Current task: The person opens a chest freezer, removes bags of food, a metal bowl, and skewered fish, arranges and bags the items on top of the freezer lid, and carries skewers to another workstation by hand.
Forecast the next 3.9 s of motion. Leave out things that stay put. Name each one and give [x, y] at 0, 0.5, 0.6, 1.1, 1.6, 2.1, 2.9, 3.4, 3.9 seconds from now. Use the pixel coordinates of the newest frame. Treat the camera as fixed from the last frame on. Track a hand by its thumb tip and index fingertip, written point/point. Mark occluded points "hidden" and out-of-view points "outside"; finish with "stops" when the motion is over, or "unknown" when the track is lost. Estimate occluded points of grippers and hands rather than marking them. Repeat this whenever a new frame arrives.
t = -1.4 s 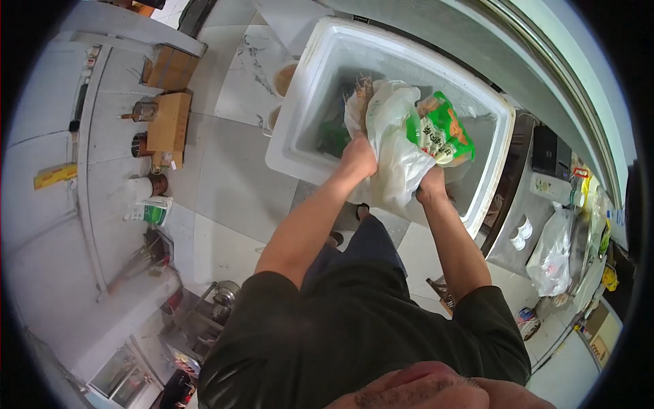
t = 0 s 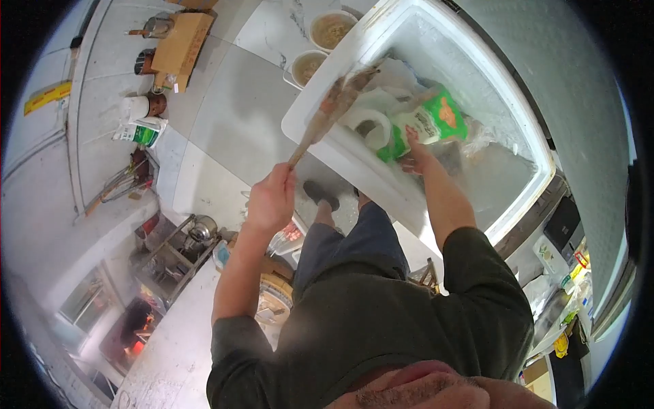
bunch of seafood skewers: [329, 110] [201, 141] [188, 131] hidden hidden hidden hidden outside [165, 270]
metal bowl of yellow food pieces: hidden [552, 318] [552, 318] [552, 318] [552, 318] [552, 318] [550, 320] [543, 333] [527, 270]
white chest freezer lid: [572, 112] [572, 112] [572, 112] [572, 112] [613, 251] [607, 230] hidden hidden hidden
left hand: [290, 173]/[287, 171] [230, 190]/[236, 191] [221, 185]/[229, 187] [253, 176]/[267, 198] unknown
right hand: [412, 133]/[408, 138] [537, 246]/[539, 241] [541, 259]/[544, 255] [446, 299]/[457, 293] [460, 325]/[461, 323] [457, 329]/[456, 328] [537, 341]/[533, 333] [522, 355]/[523, 350] [520, 326]/[521, 312]

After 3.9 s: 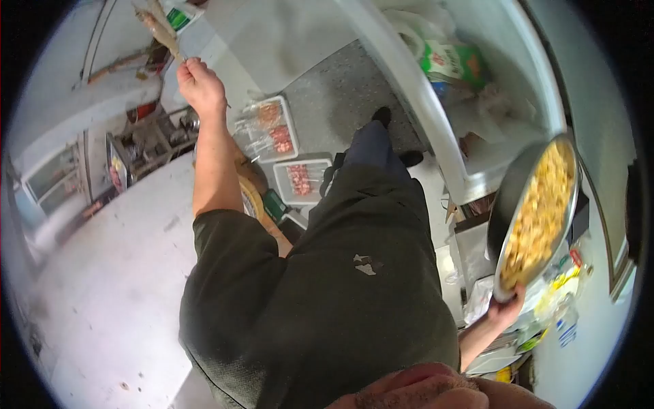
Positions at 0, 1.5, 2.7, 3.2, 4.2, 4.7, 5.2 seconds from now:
bunch of seafood skewers: [161, 31] hidden hidden hidden outside [123, 26] [85, 56]
metal bowl of yellow food pieces: [534, 216] [428, 35] [428, 35] [428, 35] [428, 35] hidden hidden
large translucent bag with red print: [480, 299] [514, 301] [498, 337] [558, 164] [484, 17] hidden hidden
white chest freezer lid: [582, 112] [582, 112] [582, 112] [582, 112] hidden [513, 69] [513, 69]
left hand: [192, 65]/[201, 66] outside/[397, 1] outside outside outside [164, 29]/[170, 28] [107, 40]/[110, 37]
right hand: [515, 286]/[516, 274] [506, 313]/[510, 331] [499, 394]/[503, 389] [586, 280]/[587, 271] unknown

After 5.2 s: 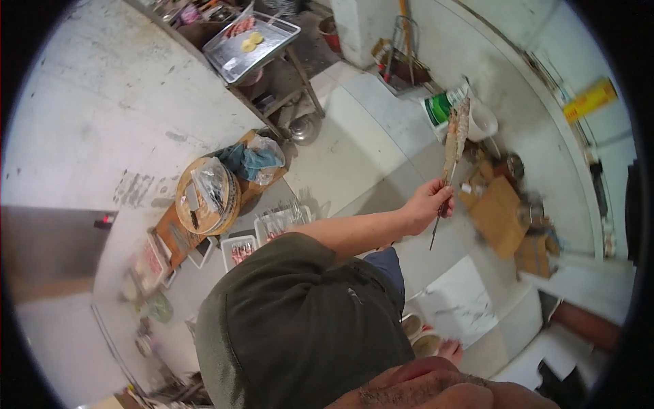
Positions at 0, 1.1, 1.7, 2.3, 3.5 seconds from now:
bunch of seafood skewers: [455, 141] outside [251, 21] [261, 31] hidden
dark jacket: [560, 385] [560, 385] [560, 385] [560, 385] [554, 400]
left hand: [450, 187]/[451, 191] [269, 64]/[268, 70] [377, 139]/[383, 140] [467, 228]/[468, 228] [545, 361]/[545, 359]
right hand: [444, 340]/[446, 341] outside/[287, 3] [276, 10]/[278, 10] [280, 99]/[273, 94] [572, 383]/[573, 385]

